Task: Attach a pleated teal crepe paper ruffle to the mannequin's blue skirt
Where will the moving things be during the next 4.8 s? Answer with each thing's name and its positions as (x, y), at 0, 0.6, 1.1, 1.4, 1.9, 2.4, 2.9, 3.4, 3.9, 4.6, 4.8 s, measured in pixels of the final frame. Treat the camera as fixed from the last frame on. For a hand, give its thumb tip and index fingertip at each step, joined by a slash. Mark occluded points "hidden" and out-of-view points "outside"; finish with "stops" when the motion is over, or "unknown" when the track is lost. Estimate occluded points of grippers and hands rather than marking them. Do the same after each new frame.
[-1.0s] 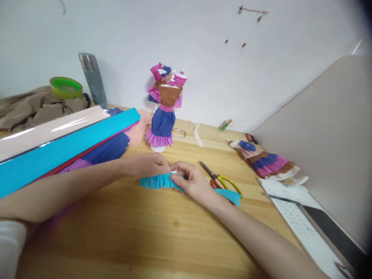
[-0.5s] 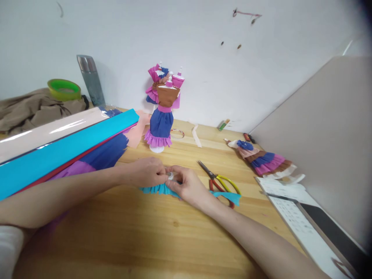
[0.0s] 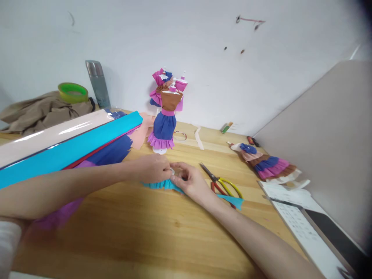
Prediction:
pleated teal crepe paper strip: (169, 185) (164, 190) (162, 193) (162, 193) (162, 193) (163, 187) stops
white tape roll: (171, 172) (163, 174) stops
left hand: (167, 171)/(158, 173) (166, 185)/(153, 192) (166, 189)/(148, 192) (166, 187)/(149, 192) (166, 189)/(154, 196) (168, 182)/(150, 190) stops
right hand: (167, 176)/(166, 169) (167, 184)/(173, 188) (167, 190)/(167, 193) (165, 189)/(168, 192) (166, 187)/(172, 189) (172, 182)/(176, 186) (168, 188)/(168, 192) (169, 184)/(174, 188) (170, 183)/(176, 188) (168, 186)/(169, 188) (169, 184)/(171, 186)

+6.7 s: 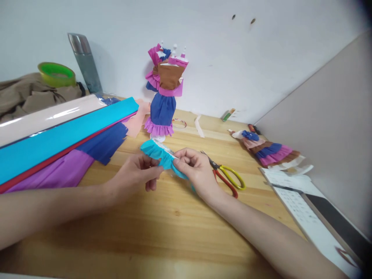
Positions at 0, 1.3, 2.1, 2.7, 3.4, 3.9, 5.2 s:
pleated teal crepe paper strip: (164, 158) (165, 158) (162, 176) (165, 182) (159, 175) (162, 171) (163, 172)
white tape roll: (164, 148) (166, 150) (162, 161) (163, 165) (165, 163) (165, 160) (159, 156)
left hand: (169, 172)/(156, 178) (166, 171)/(158, 173) (165, 169)/(152, 183) (168, 174)/(150, 184) (169, 165)/(161, 175) (167, 163)/(150, 177) (163, 166)/(152, 177)
right hand: (170, 161)/(173, 163) (170, 160)/(173, 163) (166, 172)/(162, 167) (167, 168)/(162, 167) (174, 174)/(164, 174) (176, 173)/(174, 175) (168, 173)/(173, 178)

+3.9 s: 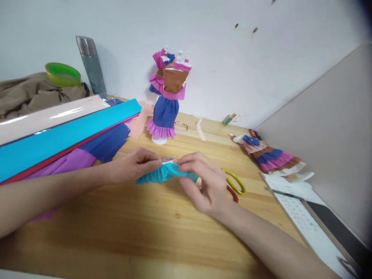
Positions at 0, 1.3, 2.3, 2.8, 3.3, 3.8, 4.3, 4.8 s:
white tape roll: (167, 161) (161, 158) (159, 157) (160, 156) (161, 156) stops
left hand: (170, 164)/(152, 178) (165, 167)/(153, 178) (164, 165)/(152, 175) (161, 162)/(153, 172) (162, 165)/(154, 175) (164, 168)/(153, 177) (164, 169)/(154, 178) (167, 169)/(154, 178)
right hand: (178, 175)/(176, 177) (170, 174)/(174, 180) (168, 175)/(170, 181) (177, 175)/(176, 173) (176, 176)/(173, 168) (171, 177)/(175, 182) stops

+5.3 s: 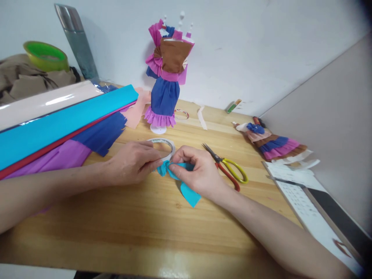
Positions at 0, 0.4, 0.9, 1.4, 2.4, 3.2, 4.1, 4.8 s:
left hand: (165, 160)/(154, 171) (166, 161)/(156, 171) (161, 157)/(151, 167) (161, 158)/(152, 168) (162, 161)/(154, 171) (162, 156)/(144, 166) (162, 161)/(149, 171) (164, 161)/(152, 173)
right hand: (171, 166)/(174, 168) (170, 164)/(175, 168) (170, 165)/(170, 168) (169, 164)/(171, 167) (166, 164)/(176, 167) (173, 160)/(182, 163) (173, 166)/(177, 168) (176, 167)/(178, 170)

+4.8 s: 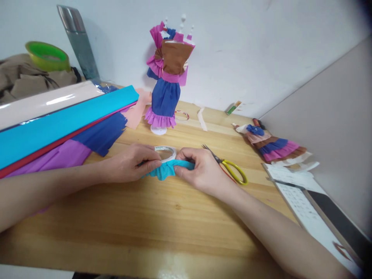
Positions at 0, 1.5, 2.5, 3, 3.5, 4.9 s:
right hand: (176, 168)/(178, 171) (171, 167)/(177, 169) (175, 160)/(180, 163) (176, 163)/(178, 166) (175, 163)/(177, 168) (172, 164)/(179, 166)

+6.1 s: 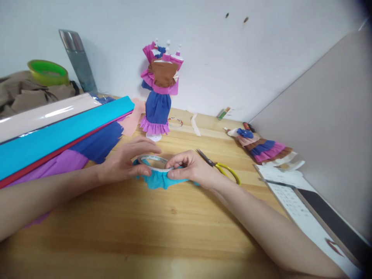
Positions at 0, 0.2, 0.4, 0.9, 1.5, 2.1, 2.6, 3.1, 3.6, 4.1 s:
pleated teal crepe paper strip: (162, 180) (160, 180) (162, 161) (157, 163) (158, 162) (161, 170) (156, 181) (159, 179) (159, 177) (160, 170)
white tape roll: (156, 163) (156, 166) (162, 153) (157, 153) (159, 152) (158, 155) (153, 164) (153, 161) (148, 159) (148, 155)
left hand: (152, 175)/(161, 154) (144, 174)/(162, 151) (128, 162)/(141, 160) (169, 177)/(161, 184) (166, 168)/(156, 184) (157, 166)/(155, 173) (158, 176)/(140, 184) (157, 176)/(143, 187) (156, 172)/(140, 183) (156, 167)/(141, 178)
right hand: (164, 179)/(167, 174) (164, 178)/(167, 174) (166, 164)/(169, 161) (160, 163)/(161, 166) (163, 161)/(163, 164) (163, 164)/(163, 167) (164, 175)/(155, 169) (169, 176)/(159, 162) (168, 169)/(163, 159) (169, 165)/(169, 169)

